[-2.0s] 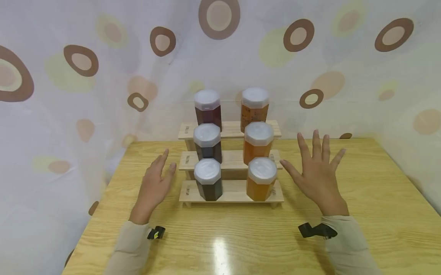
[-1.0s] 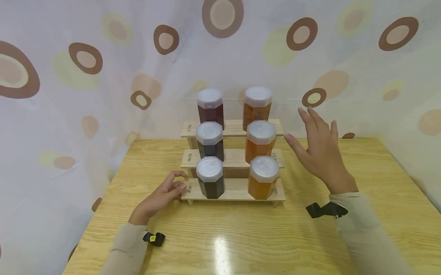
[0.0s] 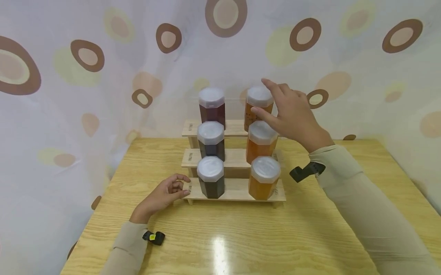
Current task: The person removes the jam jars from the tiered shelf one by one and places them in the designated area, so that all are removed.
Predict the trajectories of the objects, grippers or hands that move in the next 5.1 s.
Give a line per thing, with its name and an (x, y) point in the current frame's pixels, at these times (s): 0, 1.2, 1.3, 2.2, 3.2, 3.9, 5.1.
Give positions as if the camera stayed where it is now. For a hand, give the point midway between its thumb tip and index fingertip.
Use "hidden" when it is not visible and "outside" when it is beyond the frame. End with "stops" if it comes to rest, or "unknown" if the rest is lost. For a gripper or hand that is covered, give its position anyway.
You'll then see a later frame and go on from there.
amber chunky jam jar: (258, 107) (257, 109) (257, 109) (283, 102) (326, 113) (338, 139) (337, 157)
right hand: (262, 97) (253, 101) (253, 101) (281, 91) (325, 101) (336, 127) (336, 146)

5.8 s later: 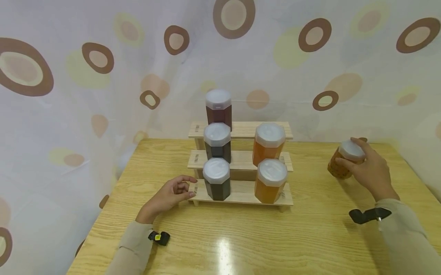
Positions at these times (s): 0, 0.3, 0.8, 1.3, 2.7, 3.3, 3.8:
amber chunky jam jar: (346, 159) (345, 158) (344, 157) (344, 158) (337, 162) stops
right hand: (345, 147) (345, 146) (344, 146) (346, 144) (333, 114) (304, 105) (282, 101)

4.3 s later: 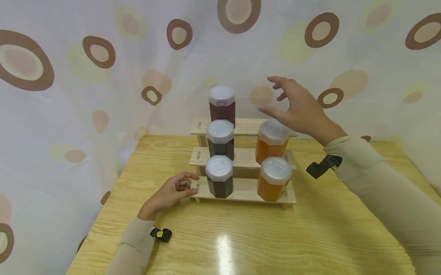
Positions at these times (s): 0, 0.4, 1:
right hand: (267, 96) (254, 93) (240, 95)

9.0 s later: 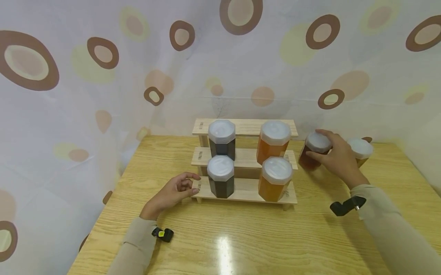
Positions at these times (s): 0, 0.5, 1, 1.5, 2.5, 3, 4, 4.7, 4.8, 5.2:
dark red jam jar: (314, 151) (314, 152) (315, 154) (316, 154) (312, 161) stops
right hand: (313, 142) (312, 144) (314, 145) (314, 146) (320, 139) (321, 128) (296, 129) (281, 134) (280, 134) (276, 135)

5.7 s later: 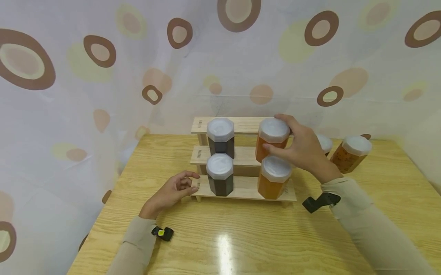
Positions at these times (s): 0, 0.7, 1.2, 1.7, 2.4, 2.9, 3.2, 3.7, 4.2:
orange jam jar: (272, 140) (283, 137) (299, 135) (314, 140) (341, 147) (355, 155) (359, 161) (358, 170) (359, 175)
right hand: (273, 132) (286, 129) (302, 127) (317, 130) (346, 136) (360, 145) (362, 152) (362, 160) (363, 164)

